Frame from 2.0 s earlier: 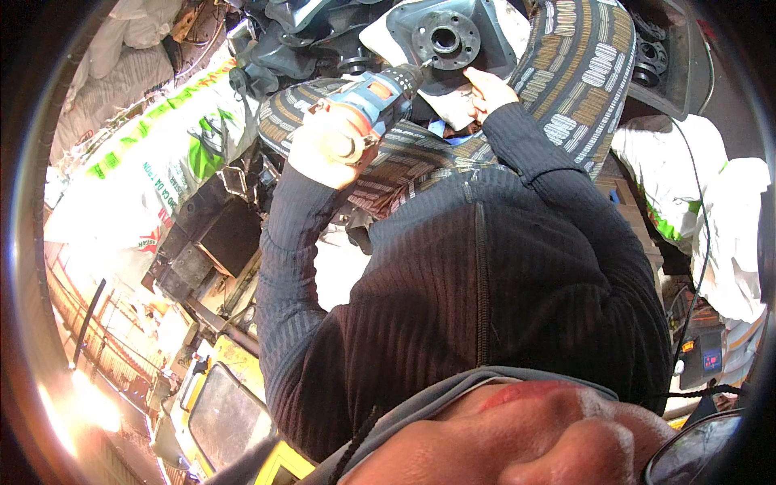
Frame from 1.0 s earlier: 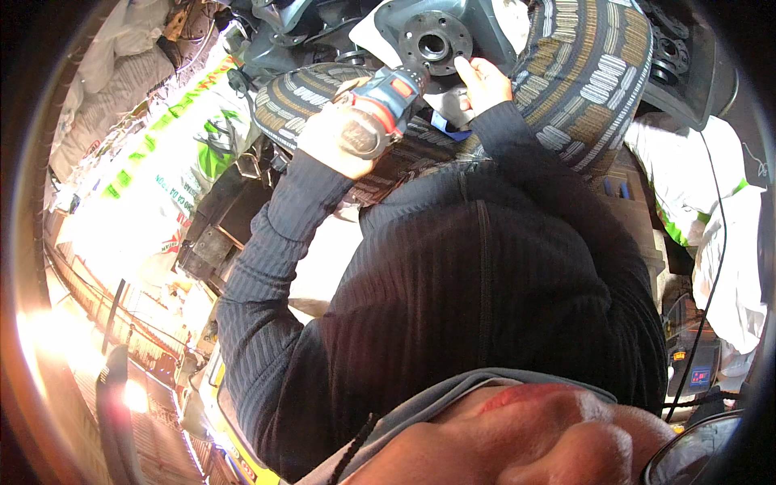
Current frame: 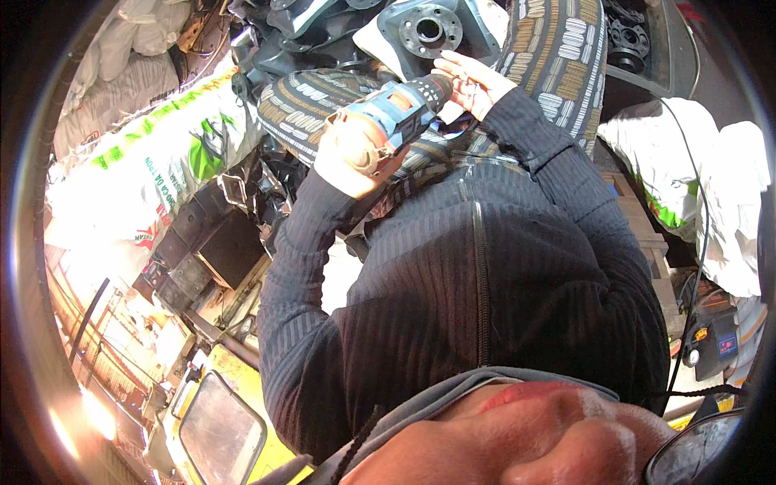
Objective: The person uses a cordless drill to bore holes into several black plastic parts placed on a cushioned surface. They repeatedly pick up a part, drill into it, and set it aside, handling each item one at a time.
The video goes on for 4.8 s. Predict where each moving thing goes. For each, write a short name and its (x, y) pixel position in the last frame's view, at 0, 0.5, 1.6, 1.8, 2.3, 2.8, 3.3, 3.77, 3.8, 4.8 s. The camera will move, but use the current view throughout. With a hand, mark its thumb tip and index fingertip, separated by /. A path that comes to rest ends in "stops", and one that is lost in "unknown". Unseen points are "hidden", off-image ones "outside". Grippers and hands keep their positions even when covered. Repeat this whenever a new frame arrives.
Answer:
blue and red cordless drill: (390, 116) (398, 117) (393, 88) (394, 93) (389, 72) (389, 113) (362, 114) (356, 117) (356, 117) (345, 80)
left hand: (396, 162)/(386, 118) (407, 158)/(401, 105) (397, 105)/(396, 63) (402, 100)/(400, 49) (406, 99)/(398, 72) (405, 153)/(391, 115) (384, 155)/(373, 117) (375, 152)/(369, 113) (373, 152)/(369, 112) (366, 107)/(355, 81)
right hand: (464, 68)/(447, 57) (466, 60)/(446, 63) (443, 63)/(440, 73) (443, 63)/(440, 75) (444, 56)/(441, 65) (468, 57)/(436, 70) (453, 76)/(438, 75) (452, 75)/(439, 78) (452, 75)/(439, 79) (461, 53)/(462, 60)

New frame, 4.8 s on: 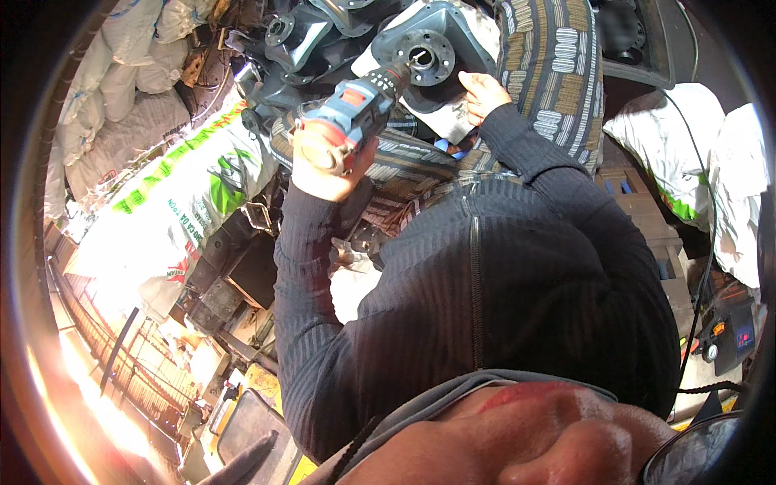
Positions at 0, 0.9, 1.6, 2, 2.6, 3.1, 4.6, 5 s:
blue and red cordless drill: (349, 115) (363, 102) (384, 101) (443, 172) (419, 193) stops
black plastic horn with round flange: (429, 55) (429, 60) (421, 56) (371, 26) (309, 44) (350, 16) stops
square black plastic horn: hidden hidden hidden hidden (275, 176) (311, 148) (422, 52) (431, 39)
round black flange with holes: hidden hidden hidden hidden hidden hidden (457, 16) (421, 37)
left hand: (371, 147)/(357, 121) (374, 100)/(375, 57) (393, 135)/(384, 106) (402, 219)/(384, 173) (269, 184)/(274, 185) (312, 147)/(301, 159) (407, 83)/(396, 96) (384, 56)/(388, 64)
right hand: (457, 74)/(460, 79) (430, 89)/(430, 94) (436, 81)/(440, 85) (398, 28)/(420, 31) (318, 47)/(317, 58) (684, 46)/(678, 46) outside (444, 13)/(455, 20)

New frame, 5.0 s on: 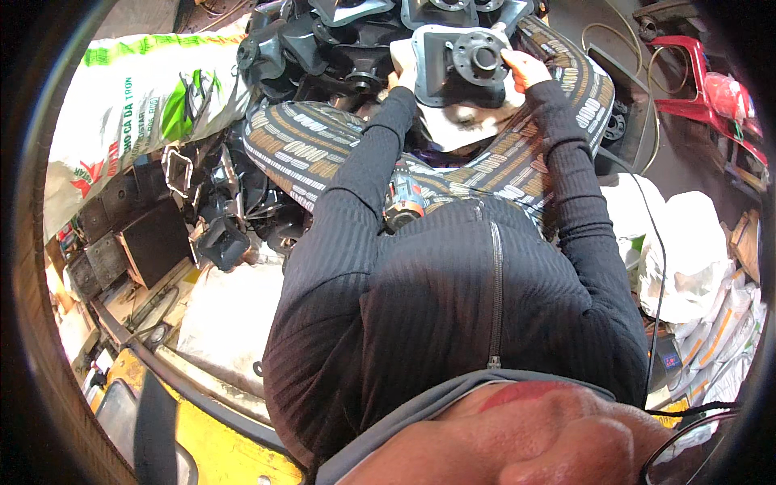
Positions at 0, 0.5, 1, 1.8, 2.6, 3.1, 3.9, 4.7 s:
blue and red cordless drill: (404, 200) (404, 200) (404, 200) (376, 100) (384, 94) (374, 101) (380, 51) (393, 33)
square black plastic horn: (456, 68) (460, 70) (471, 63) (471, 63) (471, 63) (467, 63) stops
round black flange with holes: (480, 58) (469, 62) (471, 62) (471, 62) (471, 62) (464, 63) (452, 61) (447, 58)
left hand: (413, 61)/(401, 71) (405, 60)/(378, 52) (393, 128)/(397, 103) (416, 132)/(414, 118) (425, 121)/(424, 106) (411, 127)/(412, 98) (409, 80)/(398, 50) (417, 58)/(422, 18)
right hand: (502, 52)/(501, 63) (485, 55)/(486, 61) (524, 65)/(511, 54) (495, 88)/(476, 72) (491, 84)/(481, 85) (499, 79)/(486, 82) (476, 62)/(475, 70) (470, 61)/(470, 69)

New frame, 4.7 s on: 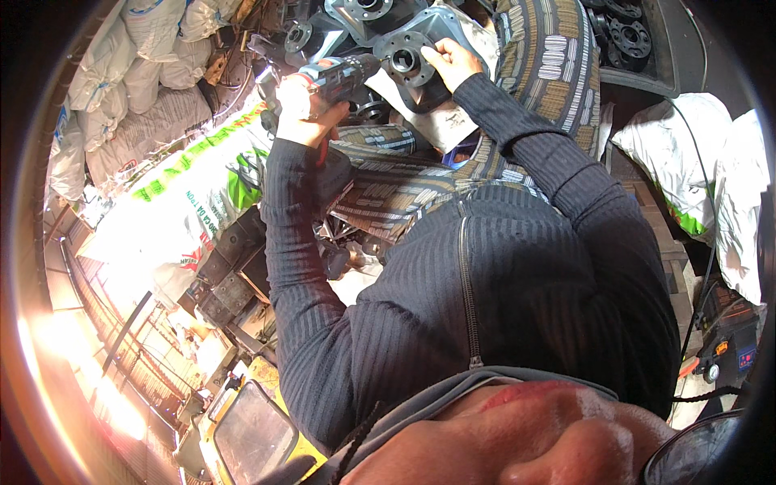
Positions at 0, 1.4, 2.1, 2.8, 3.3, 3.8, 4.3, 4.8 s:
blue and red cordless drill: (330, 85) (341, 97) (367, 142) (354, 154) (376, 169) (367, 161) (357, 126) (363, 109)
left hand: (346, 108)/(329, 69) (363, 120)/(352, 86) (394, 172)/(383, 139) (379, 179)/(368, 152) (386, 196)/(370, 152) (382, 183)/(372, 145) (371, 151)/(358, 126) (365, 145)/(356, 115)
right hand: (423, 54)/(434, 56) (456, 43)/(457, 44) (461, 56)/(437, 60) (441, 82)/(434, 79) (438, 91)/(433, 94) (432, 85)/(428, 88) (447, 72)/(453, 77) (440, 62)/(445, 66)

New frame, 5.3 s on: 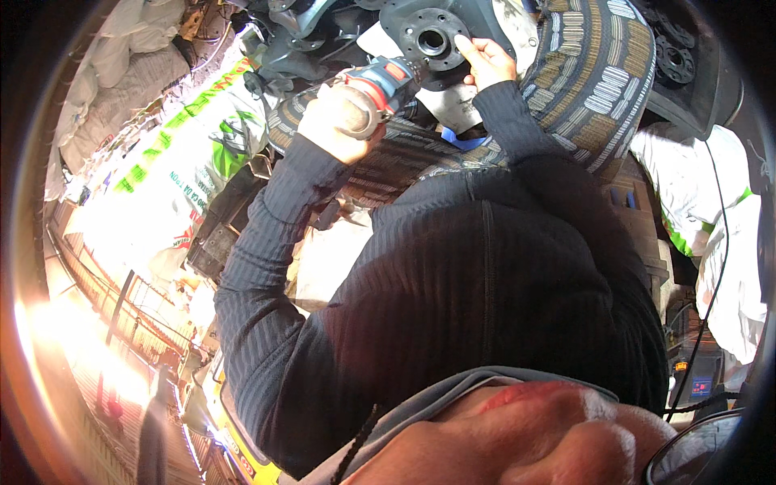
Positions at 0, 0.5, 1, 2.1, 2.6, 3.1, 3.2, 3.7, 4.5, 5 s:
blue and red cordless drill: (373, 92) (367, 133) (388, 143) (394, 88) (402, 88) (377, 109) (383, 148) (392, 219) stops
square black plastic horn: (439, 39) (433, 36) (433, 36) (439, 28) (441, 25) (451, 31) (451, 44) (428, 53) (420, 76) (420, 76)
round black flange with holes: (433, 40) (429, 34) (429, 34) (427, 36) (427, 38) (426, 34) (427, 35) (443, 14) (425, 42) (425, 42)
left hand: (381, 122)/(365, 92) (399, 172)/(387, 140) (406, 186)/(399, 154) (395, 129)/(392, 90) (399, 118)/(393, 75) (394, 148)/(389, 119) (392, 173)/(396, 144) (344, 217)/(339, 210) (461, 181)/(447, 176) (457, 180)/(449, 173)
right hand: (458, 42)/(462, 48) (484, 61)/(490, 27) (478, 91)/(461, 43) (462, 36)/(462, 27) (459, 42)/(458, 36) (454, 30)/(457, 19) (459, 29)/(466, 16) (514, 2)/outside outside outside

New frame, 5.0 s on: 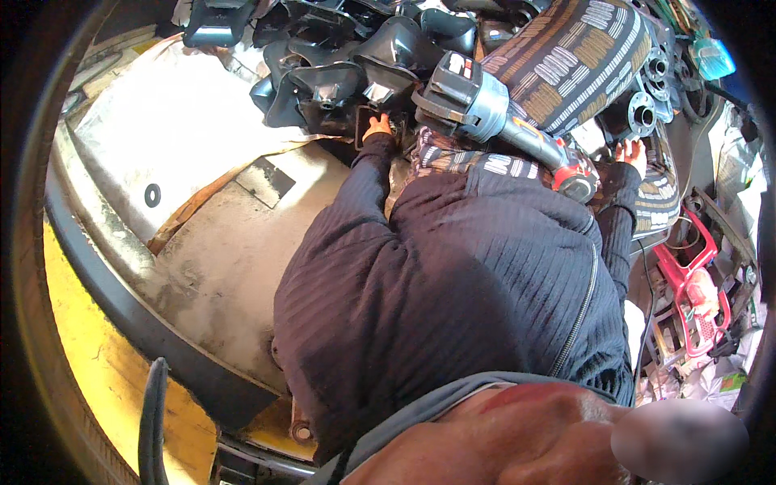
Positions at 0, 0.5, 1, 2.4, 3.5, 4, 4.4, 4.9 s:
square black plastic horn: (628, 119) (628, 119) (628, 119) (628, 119) (628, 119) (628, 119) (628, 119) (614, 101)
round black flange with holes: (644, 115) (644, 115) (644, 115) (644, 115) (644, 115) (644, 115) (644, 115) (627, 102)
handful of small silver screws: hidden hidden hidden (589, 101) (642, 142) (616, 145) (603, 147) (612, 150)
left hand: (388, 130)/(384, 118) (393, 133)/(384, 118) (391, 127)/(382, 119) (598, 98)/(600, 87) (410, 7)/outside (632, 134)/(646, 129) (624, 141)/(621, 127) (645, 111)/(642, 98)
right hand: (640, 146)/(637, 141) (646, 149)/(643, 143) (682, 148)/(680, 136) (614, 54)/(587, 51) (657, 117)/(645, 93) (626, 131)/(623, 121) (623, 129)/(610, 111) (628, 141)/(625, 131)

